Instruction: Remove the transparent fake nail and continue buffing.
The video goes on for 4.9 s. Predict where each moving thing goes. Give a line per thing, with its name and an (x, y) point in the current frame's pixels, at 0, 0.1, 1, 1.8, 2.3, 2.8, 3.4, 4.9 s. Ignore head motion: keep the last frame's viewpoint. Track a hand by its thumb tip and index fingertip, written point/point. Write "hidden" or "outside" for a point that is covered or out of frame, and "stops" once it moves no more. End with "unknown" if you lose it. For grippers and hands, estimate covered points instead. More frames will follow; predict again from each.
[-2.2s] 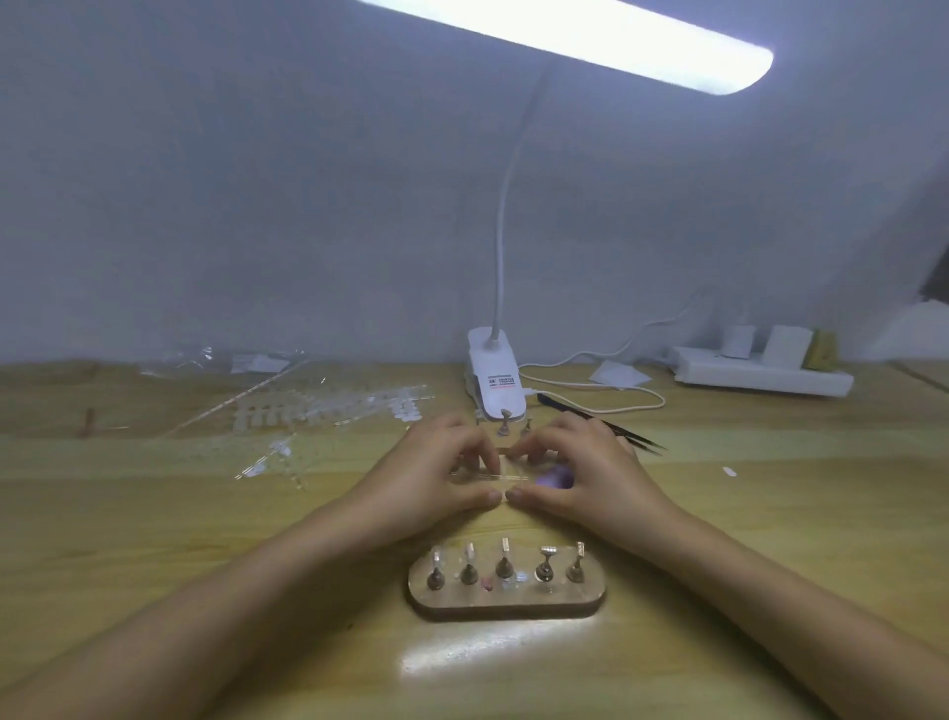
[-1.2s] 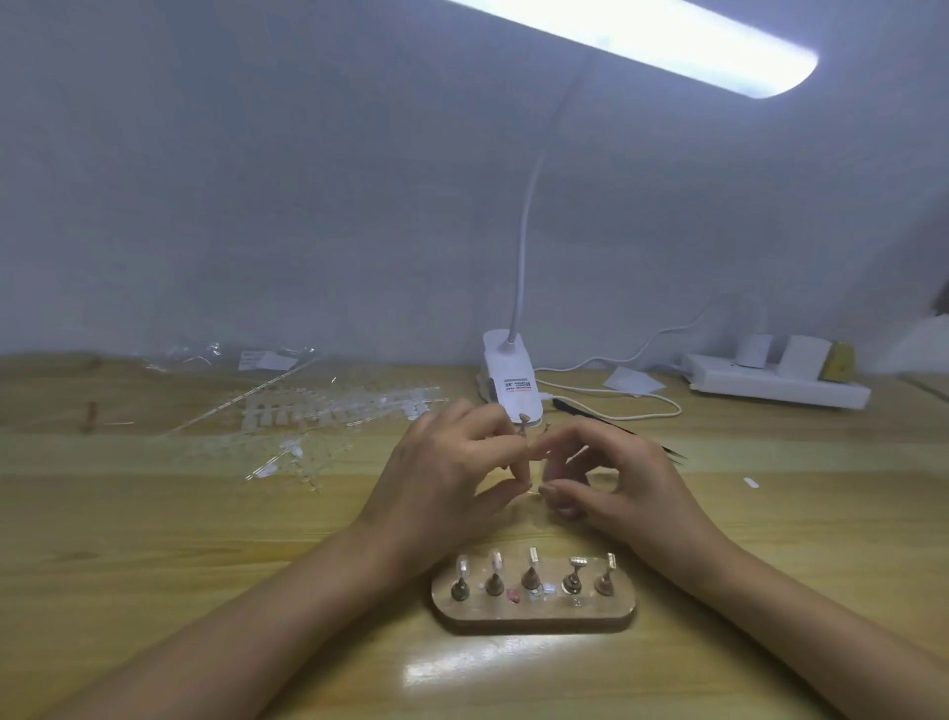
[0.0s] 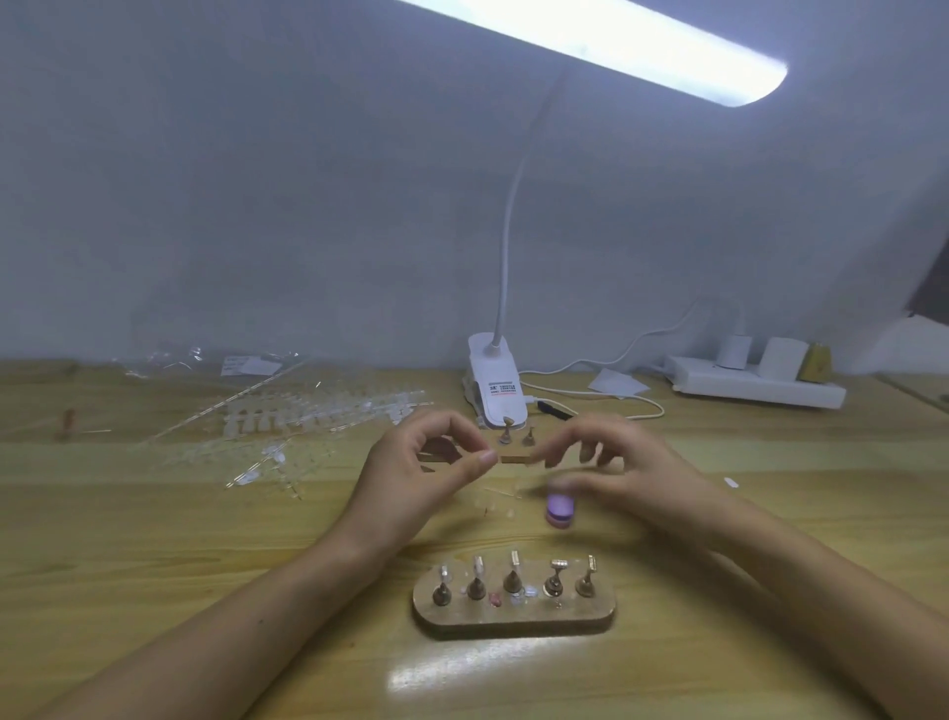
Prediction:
purple and pink nail buffer: (560, 509) (560, 509) (521, 494) (524, 480) (528, 476) (532, 476) (523, 483) (524, 482)
transparent fake nail: (495, 450) (502, 455) (514, 467) stops
left hand: (497, 454)/(485, 458) (502, 459)/(489, 461) (516, 466)/(508, 466) (519, 470)/(511, 467) (514, 471)/(507, 469) (519, 479)/(513, 478) (516, 474)/(508, 474) (514, 473)/(508, 472)
right hand: (542, 486)/(531, 463) (554, 537)/(534, 504) (516, 486)/(522, 455) (520, 468)/(517, 421) (526, 465)/(520, 417) (527, 459)/(513, 415) (521, 475)/(513, 410) (522, 471)/(515, 406)

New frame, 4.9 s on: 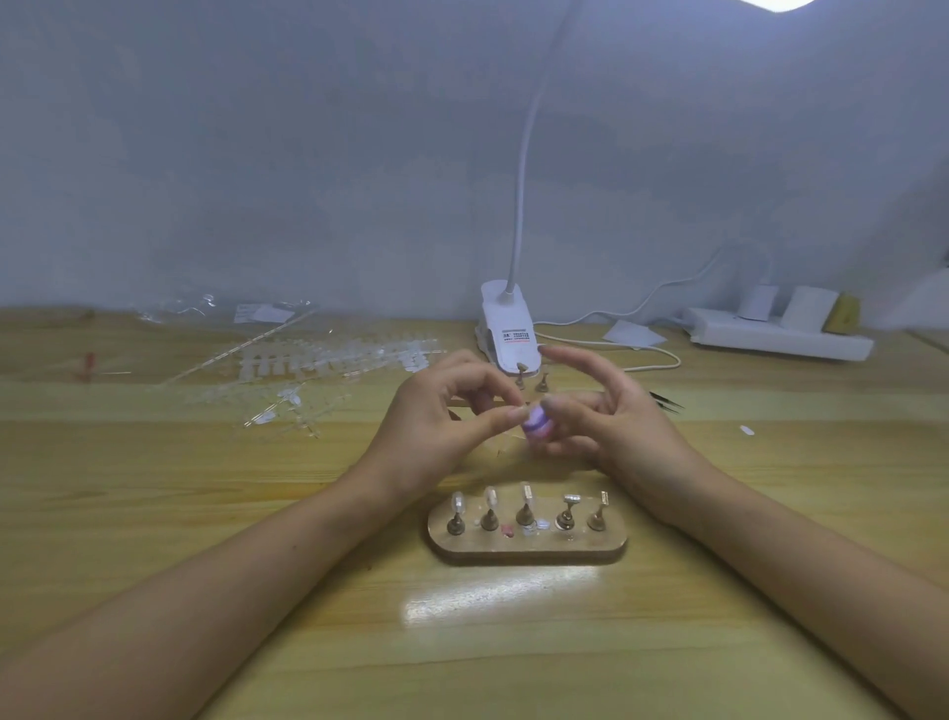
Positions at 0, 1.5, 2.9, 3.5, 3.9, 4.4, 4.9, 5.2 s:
purple and pink nail buffer: (538, 422) (543, 430) (538, 435) (528, 447) (531, 435) (527, 443) (535, 425) (529, 431)

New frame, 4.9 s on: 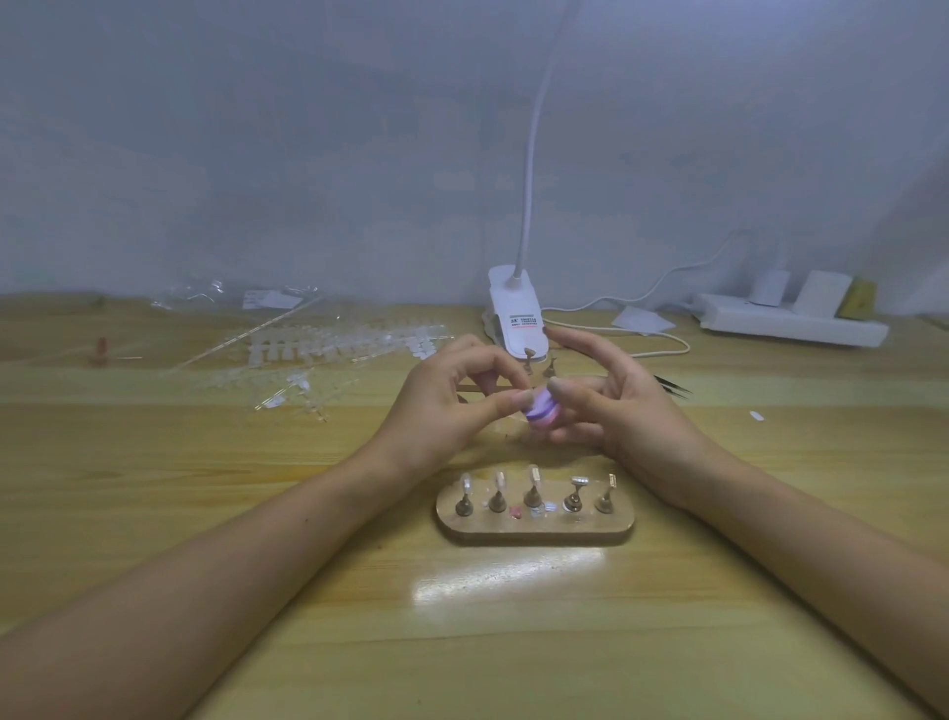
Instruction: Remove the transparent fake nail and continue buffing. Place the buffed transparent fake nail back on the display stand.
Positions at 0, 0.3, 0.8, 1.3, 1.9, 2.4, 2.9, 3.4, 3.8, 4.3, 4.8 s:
purple and pink nail buffer: (543, 408) (536, 415) (529, 429) (538, 407) (534, 431) (552, 396) (586, 394) (592, 404) stops
transparent fake nail: (534, 396) (535, 400) (535, 401) (535, 394) (537, 400) (538, 395) (536, 390) (556, 372) (614, 368) (607, 467) (575, 480)
left hand: (535, 397)/(528, 395) (533, 400)/(526, 397) (536, 397)/(530, 397) (534, 397)/(530, 393) (534, 398)/(529, 399) (539, 398)/(533, 396) (542, 393)/(534, 398) (570, 380)/(561, 387) (617, 417)/(612, 392) (599, 487)/(600, 434) (608, 483)/(598, 406)
right hand: (545, 393)/(536, 332) (539, 403)/(530, 335) (533, 405)/(524, 335) (540, 396)/(531, 335) (532, 399)/(521, 348) (555, 376)/(543, 336) (578, 387)/(576, 381) (557, 388)/(553, 364) (623, 378)/(625, 360) (609, 477)/(616, 463) (574, 496)/(583, 484)

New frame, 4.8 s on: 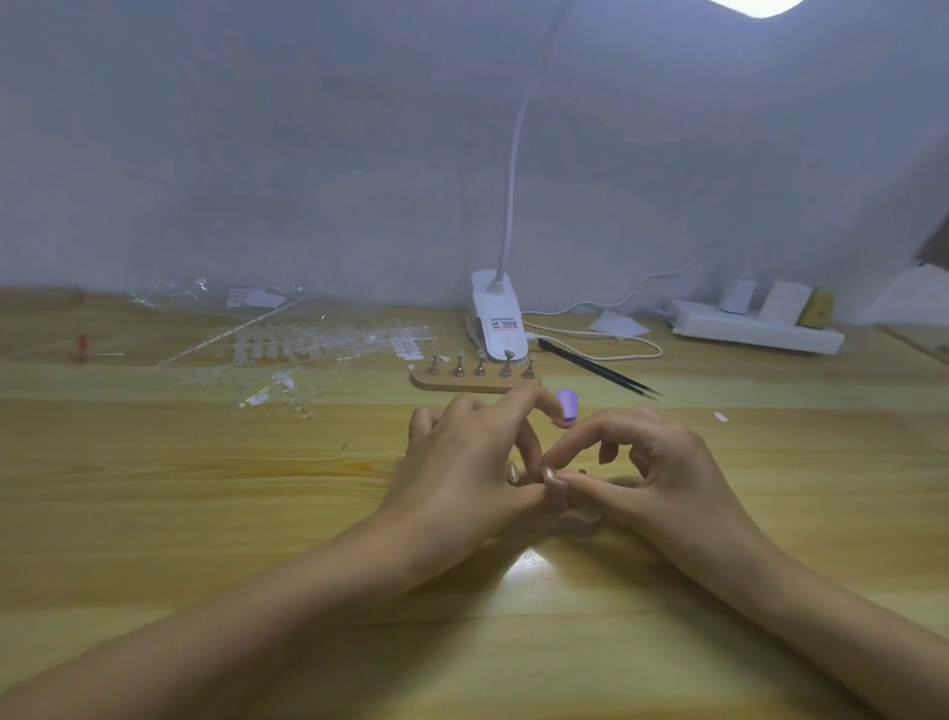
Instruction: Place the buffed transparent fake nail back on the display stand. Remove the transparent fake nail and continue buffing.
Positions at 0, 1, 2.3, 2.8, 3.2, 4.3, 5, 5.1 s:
purple and pink nail buffer: (566, 405) (566, 405) (524, 394) (528, 394) (524, 397) (514, 403) (498, 425) (504, 404)
transparent fake nail: hidden hidden hidden (504, 430) (507, 401) (498, 388) stops
clear plastic nail tip strip: (497, 417) (497, 417) hidden (489, 416) (484, 417) (466, 422) stops
left hand: (579, 477)/(570, 405) (485, 425)/(490, 399) (483, 432)/(493, 402) (483, 418)/(489, 405) (509, 409)/(506, 393) (496, 387)/(493, 385) (505, 389)/(499, 385) (503, 389)/(497, 387)
right hand: (547, 490)/(555, 478) (565, 416)/(559, 417) (534, 388)/(539, 377) (532, 389)/(533, 382) (514, 395)/(536, 385) (518, 404)/(507, 390) (507, 407)/(508, 401) (514, 398)/(513, 391)

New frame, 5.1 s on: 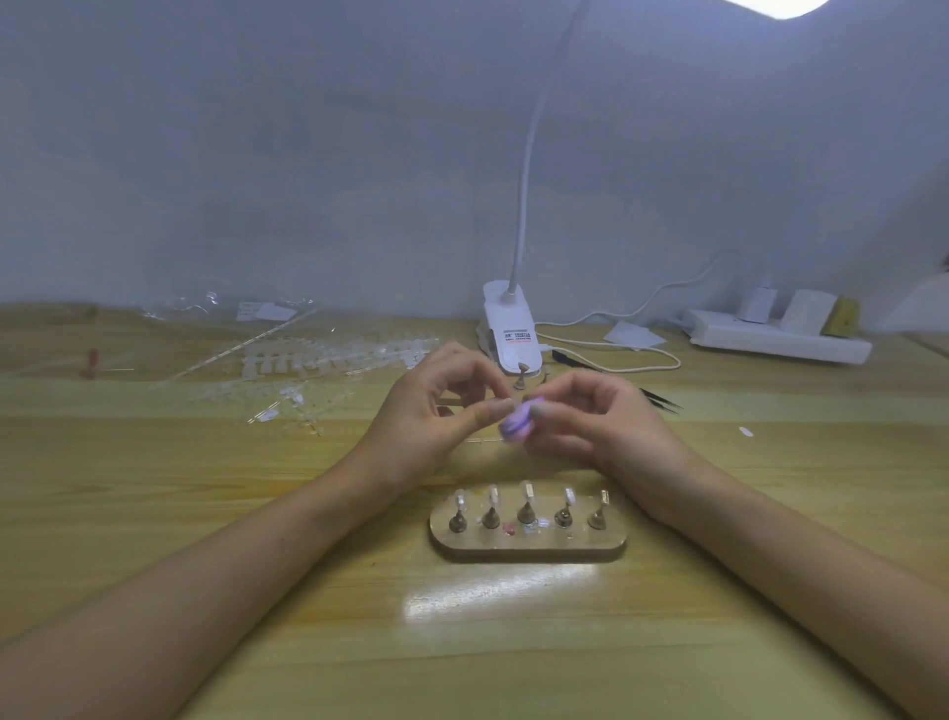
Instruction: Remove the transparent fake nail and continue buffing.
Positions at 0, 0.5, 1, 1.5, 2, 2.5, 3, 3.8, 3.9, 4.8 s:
purple and pink nail buffer: (520, 420) (535, 403) (513, 448) (511, 435) (526, 413) (524, 415) (539, 396) (518, 431) stops
right hand: (531, 414)/(529, 406) (539, 405)/(534, 401) (524, 422)/(522, 420) (523, 423)/(524, 416) (532, 412)/(531, 402) (540, 402)/(532, 398) (558, 384)/(546, 384) (535, 413)/(538, 387) (526, 417)/(526, 385) (527, 416)/(523, 365)

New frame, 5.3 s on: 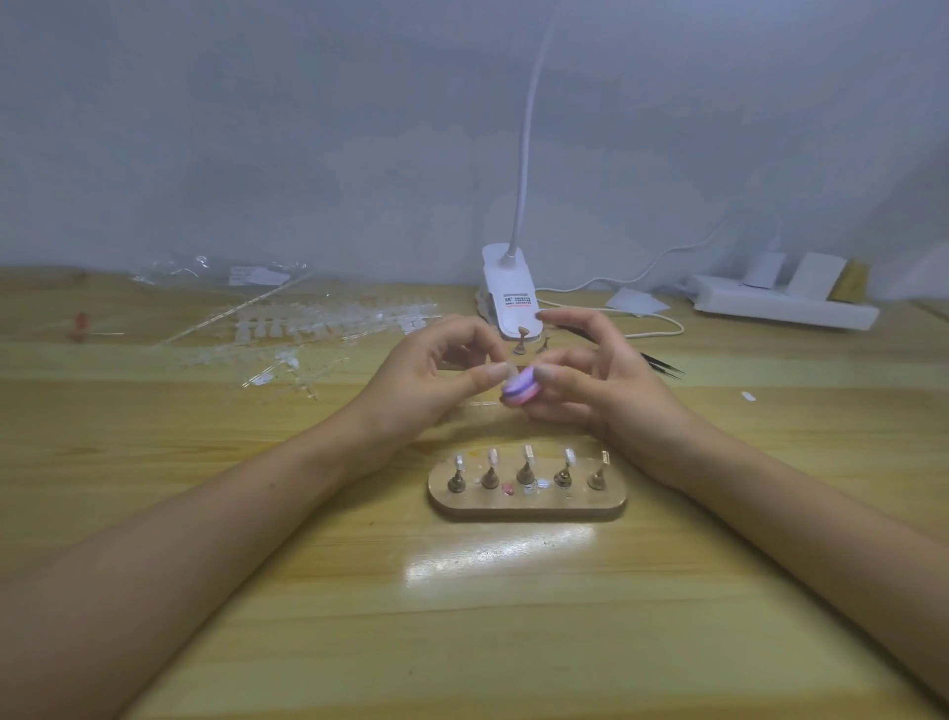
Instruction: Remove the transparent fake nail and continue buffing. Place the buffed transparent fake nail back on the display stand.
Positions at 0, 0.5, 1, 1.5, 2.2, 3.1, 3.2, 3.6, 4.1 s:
purple and pink nail buffer: (520, 386) (512, 405) (514, 392) (511, 388) (517, 386) (600, 402) stops
transparent fake nail: (512, 371) (504, 370) (511, 368) (508, 366) (512, 367) (547, 364) (556, 352) (653, 335) (617, 450)
left hand: (512, 372)/(507, 375) (501, 363)/(493, 374) (504, 360)/(495, 369) (507, 362)/(498, 369) (509, 363)/(501, 368) (550, 361)/(548, 370) (559, 349)/(560, 360) (657, 329)/(652, 347) (649, 481)/(640, 392)
right hand: (533, 372)/(531, 320) (517, 392)/(514, 331) (531, 369)/(530, 310) (525, 376)/(527, 311) (531, 369)/(557, 344) (535, 385)/(533, 351) (548, 368)/(543, 337) (651, 356)/(645, 321) (610, 469)/(615, 441)

